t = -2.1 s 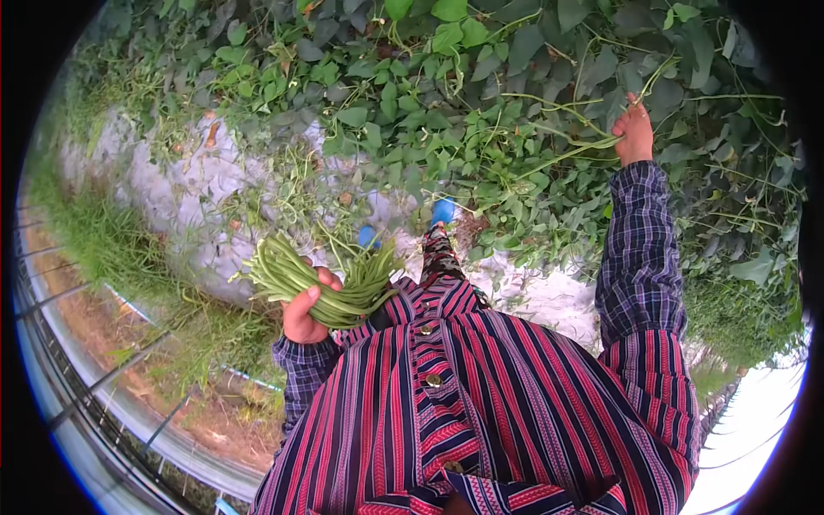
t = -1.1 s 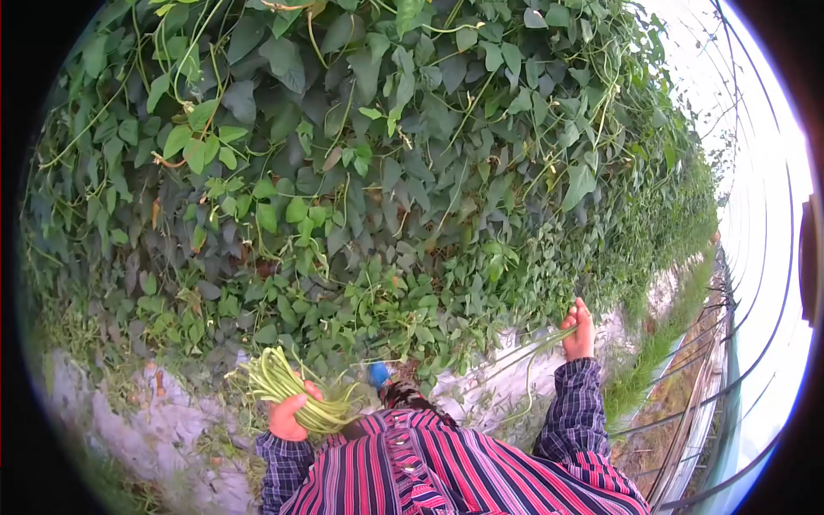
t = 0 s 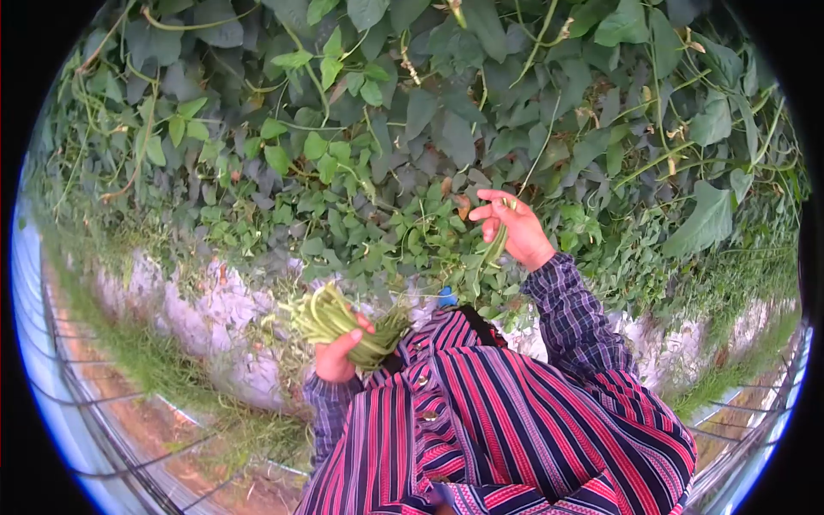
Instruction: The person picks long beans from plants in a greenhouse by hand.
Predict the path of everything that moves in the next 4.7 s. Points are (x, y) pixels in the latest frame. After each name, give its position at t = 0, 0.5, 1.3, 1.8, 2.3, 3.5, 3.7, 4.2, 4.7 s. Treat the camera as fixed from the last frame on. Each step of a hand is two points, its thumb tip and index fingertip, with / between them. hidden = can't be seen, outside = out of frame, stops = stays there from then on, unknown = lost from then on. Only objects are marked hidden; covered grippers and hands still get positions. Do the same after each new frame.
bunch of long green beans: (341, 326) (361, 313) (345, 361) (370, 341) (348, 359) (350, 367) (344, 362) (354, 354) (358, 361)
pair of long green beans: (494, 247) (378, 320) hidden hidden hidden hidden hidden hidden hidden
left hand: (357, 334)/(349, 309) (398, 332)/(387, 293) (391, 374)/(372, 327) (402, 365)/(404, 322) (374, 380)/(379, 335) (344, 367)/(375, 339) (352, 370)/(369, 338) (390, 370)/(393, 335) (392, 381)/(398, 356)
right hand: (496, 199)/(481, 194) (388, 320)/(373, 283) (340, 352)/(336, 325) (353, 357)/(353, 304) (339, 370)/(335, 303) (351, 359)/(346, 351) (349, 355)/(342, 347) (356, 361)/(335, 358) (345, 366)/(342, 354)

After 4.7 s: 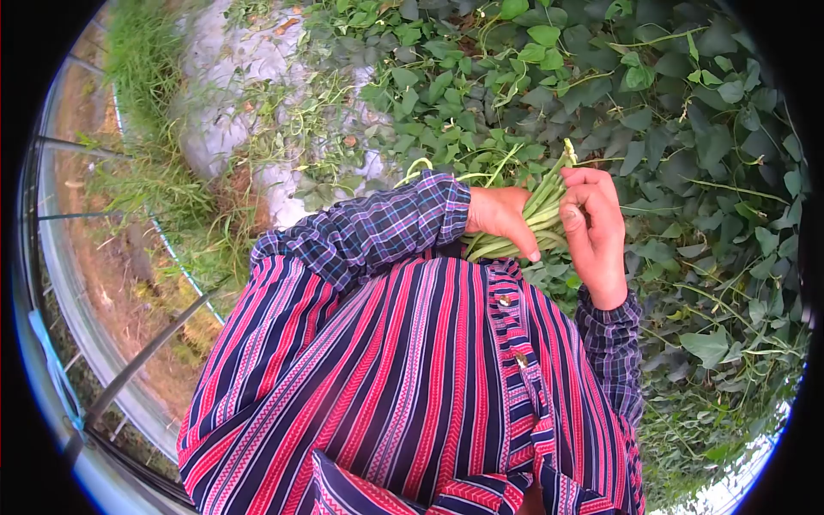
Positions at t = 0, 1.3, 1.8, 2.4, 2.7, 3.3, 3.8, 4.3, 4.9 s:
bunch of long green beans: (538, 212) (485, 231) (460, 186) (499, 231) (511, 233) (450, 293) (453, 366) (496, 382) (515, 363)
long green bean: hidden hidden hidden (651, 177) (635, 228) (471, 299) hidden hidden hidden
left hand: (534, 259)/(547, 242) (473, 259)/(488, 238) (469, 221)/(474, 202) (510, 258)/(505, 239) (524, 252)/(516, 233) (458, 309)/(457, 277) (462, 372)/(469, 347) (497, 395)/(505, 364) (517, 372)/(516, 362)
right hand: (561, 209)/(569, 197) (578, 180)/(569, 177) (655, 186)/(653, 182) (671, 172)/(670, 165) (670, 195)/(672, 186) (486, 303)/(491, 276) (475, 381)/(493, 362) (509, 388)/(521, 367) (555, 303)/(553, 293)

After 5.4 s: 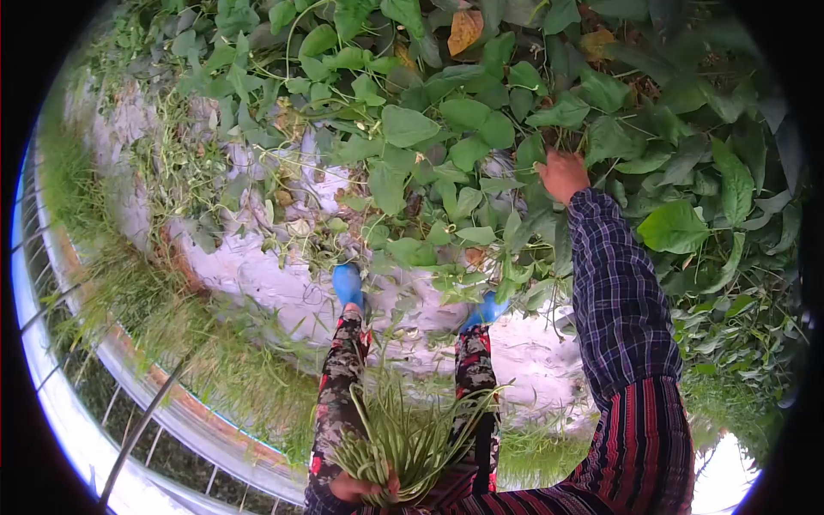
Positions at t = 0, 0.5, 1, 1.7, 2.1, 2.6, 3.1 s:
bunch of long green beans: (397, 453) (403, 441) (400, 441) (379, 429) (359, 416) (348, 419) (349, 427)
left hand: (376, 490)/(391, 468) (386, 483)/(402, 465) (389, 486)/(401, 475) (349, 458)/(365, 438) (328, 442)/(347, 426) stops
right hand: (545, 167)/(551, 155) (563, 219)/(559, 194) (567, 172)/(565, 165) (461, 202)/(456, 182) (453, 153)/(445, 148) (404, 140)/(400, 137) (550, 61)/(526, 65)

